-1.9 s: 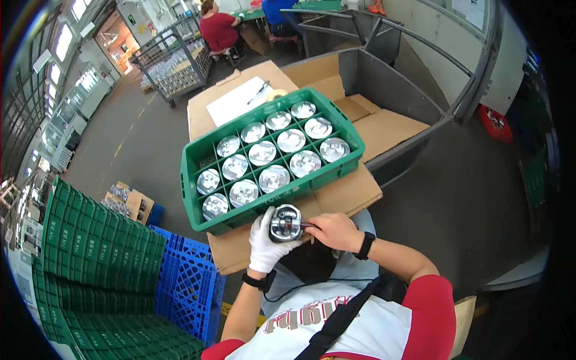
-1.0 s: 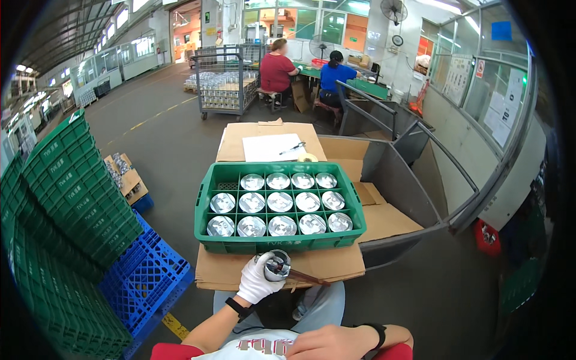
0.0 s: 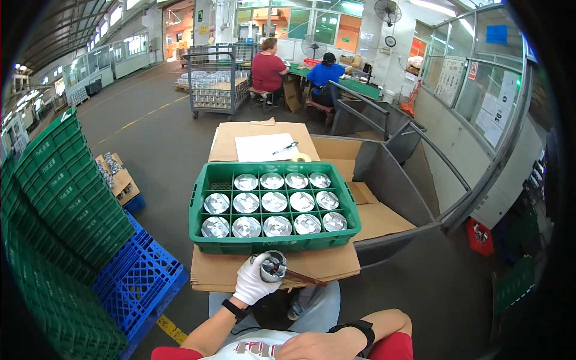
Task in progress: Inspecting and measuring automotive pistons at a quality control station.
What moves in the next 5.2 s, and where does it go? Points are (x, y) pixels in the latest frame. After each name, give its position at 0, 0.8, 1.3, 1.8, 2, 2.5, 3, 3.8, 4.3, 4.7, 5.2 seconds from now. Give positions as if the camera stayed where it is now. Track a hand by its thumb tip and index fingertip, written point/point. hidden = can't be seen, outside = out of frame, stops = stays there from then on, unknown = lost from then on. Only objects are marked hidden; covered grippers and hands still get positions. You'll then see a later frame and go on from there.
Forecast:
silver aluminum piston: (273, 265) (272, 266) (252, 245) (216, 156) (220, 167) (220, 178) (211, 183) hidden hidden hidden hidden
steel plug gauge with brown handle: (297, 275) (293, 276) (275, 265) (334, 187) (329, 186) (332, 187) (335, 193) (333, 191) (336, 189) (337, 181) (336, 187)
left hand: (280, 278)/(270, 256) (281, 280)/(269, 253) (266, 267)/(228, 227) (218, 152)/(205, 144) (224, 163)/(212, 159) (230, 175)/(215, 164) (214, 194)/(206, 169) (249, 190)/(240, 182) (246, 187)/(236, 180) (242, 182)/(237, 177) (229, 169)/(232, 161)
right hand: outside (293, 284)/(295, 271) (280, 283)/(276, 267) (333, 210)/(333, 203) (327, 205)/(328, 201) (329, 206)/(330, 206) (332, 209)/(331, 212) (329, 208)/(328, 211) (331, 206)/(330, 207) (329, 199)/(328, 203) (335, 211)/(334, 205)

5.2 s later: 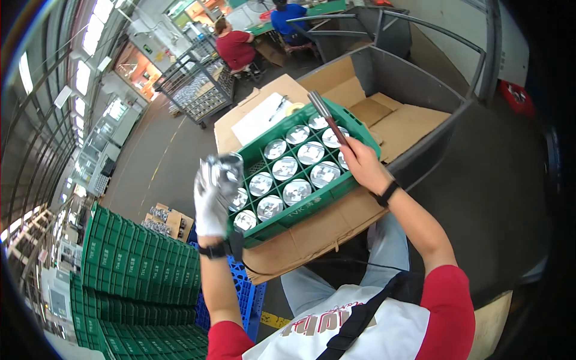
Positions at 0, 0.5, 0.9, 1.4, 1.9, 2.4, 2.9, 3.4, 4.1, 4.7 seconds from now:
silver aluminum piston: (223, 173) (301, 233) (303, 233) (300, 236) (300, 234) (300, 234) (272, 219) (230, 149) (253, 162) (251, 163)
steel plug gauge with brown handle: (330, 121) (344, 232) (346, 229) (341, 230) (343, 231) (323, 234) (303, 217) (347, 116) (336, 126) (336, 124)
left hand: (213, 171)/(214, 162) (317, 247)/(291, 221) (317, 245)/(295, 223) (317, 246)/(295, 227) (320, 243)/(297, 227) (318, 242)/(296, 226) (300, 230)/(248, 209) (236, 146)/(221, 142) (261, 156)/(247, 156) (280, 152)/(269, 152)
right hand: (343, 148)/(340, 141) (367, 239)/(365, 229) (365, 238)/(365, 229) (360, 232)/(360, 224) (361, 234)/(363, 226) (334, 238)/(337, 232) (312, 225)/(310, 214) (356, 138)/(351, 134) (348, 144)/(346, 141) (349, 143)/(346, 140)

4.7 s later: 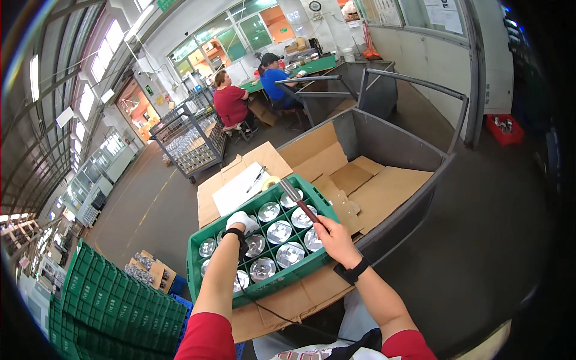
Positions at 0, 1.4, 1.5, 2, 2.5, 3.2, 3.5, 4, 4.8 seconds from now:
silver aluminum piston: (248, 222) (269, 311) (269, 310) (268, 310) (267, 308) (267, 310) (263, 313) (202, 291) (248, 225)
steel plug gauge with brown handle: (303, 206) (313, 311) (312, 310) (310, 308) (311, 303) (303, 303) (301, 304) (282, 295) (322, 287)
left hand: (255, 226)/(245, 225) (288, 320)/(266, 297) (288, 320)/(265, 297) (289, 315)/(265, 297) (290, 312)/(266, 295) (291, 310)/(269, 293) (292, 312)/(263, 293) (235, 291)/(195, 275) (256, 219)/(241, 211)
right hand: (315, 225)/(314, 221) (333, 315)/(334, 307) (333, 313)/(333, 306) (333, 311)/(333, 304) (331, 305)/(332, 299) (314, 307)/(314, 302) (306, 307)/(307, 301) (300, 307)/(299, 297) (337, 300)/(336, 292)

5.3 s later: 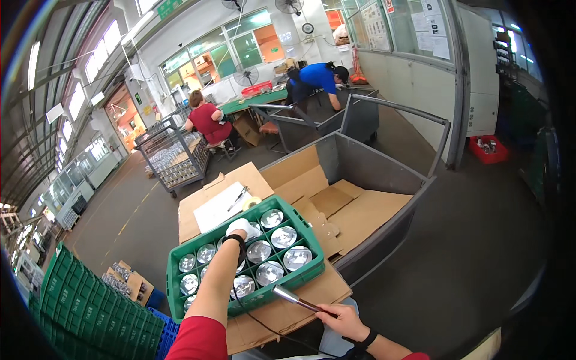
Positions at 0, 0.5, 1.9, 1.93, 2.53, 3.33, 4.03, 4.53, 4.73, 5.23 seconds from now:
silver aluminum piston: (252, 229) (222, 237) (256, 321) (256, 320) (231, 309) (243, 227) (246, 230) stops
silver aluminum piston: (272, 218) (272, 218) (272, 218) (272, 218) (272, 218) (272, 218) (273, 217) (246, 218) (237, 272) (258, 322)
steel plug gauge with brown handle: (302, 302) (299, 300) (282, 324) (281, 322) (293, 299) (329, 288) (325, 290) (314, 290) (304, 297) (300, 325)
left hand: (261, 232)/(250, 229) (225, 242)/(207, 223) (273, 329)/(250, 310) (274, 328)/(249, 309) (275, 314)/(223, 280) (247, 218)/(233, 213) (281, 220)/(268, 218) (243, 213)/(237, 204) (237, 266)/(232, 247) (275, 331)/(253, 309)
right hand: (318, 314)/(316, 307) (314, 314)/(314, 305) (299, 329)/(299, 323) (295, 328)/(295, 322) (294, 306)/(291, 295) (340, 305)/(338, 297) (337, 306)/(335, 298) (330, 304)/(328, 298) (322, 310)/(320, 302) (323, 330)/(324, 324)

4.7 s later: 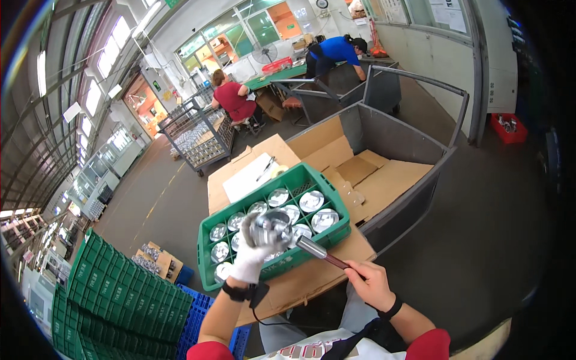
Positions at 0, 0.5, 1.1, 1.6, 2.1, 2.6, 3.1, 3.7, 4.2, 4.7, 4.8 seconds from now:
silver aluminum piston: (269, 229) (286, 285) (285, 286) (284, 286) (287, 285) (283, 283) (288, 282) stops
steel plug gauge with brown handle: (330, 258) (325, 289) (320, 291) (318, 288) (322, 289) (316, 285) (323, 283) stops
left hand: (269, 227)/(263, 210) (301, 296)/(282, 274) (302, 293)/(280, 276) (301, 292)/(279, 276) (302, 293)/(282, 276) (300, 291)/(278, 273) stops
right hand: (347, 271)/(346, 263) (347, 295)/(349, 288) (341, 296)/(343, 289) (339, 292)/(342, 286) (342, 294)/(344, 288) (335, 289)/(337, 282) (337, 289)/(342, 281) stops

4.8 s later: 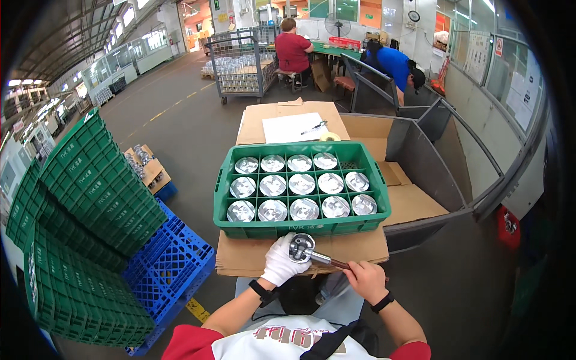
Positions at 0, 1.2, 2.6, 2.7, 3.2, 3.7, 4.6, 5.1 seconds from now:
silver aluminum piston: (301, 247) (335, 196) (350, 163) stops
steel plug gauge with brown handle: (333, 262) (354, 226) (364, 262) (365, 257) (378, 264) (365, 324) (438, 283) (389, 180)
left hand: (309, 260)/(295, 234) (348, 216)/(319, 171) (337, 172)/(337, 165) (337, 174)/(336, 165) (268, 212)/(270, 202) (265, 227)/(263, 225) (267, 224)/(262, 226) (222, 197)/(216, 197)
right hand: (345, 272)/(350, 265) (353, 235)/(352, 225) (368, 277)/(370, 271) (367, 276)/(369, 268) (371, 277)/(374, 273) (357, 335)/(353, 337) (432, 300)/(431, 306) (389, 190)/(387, 196)

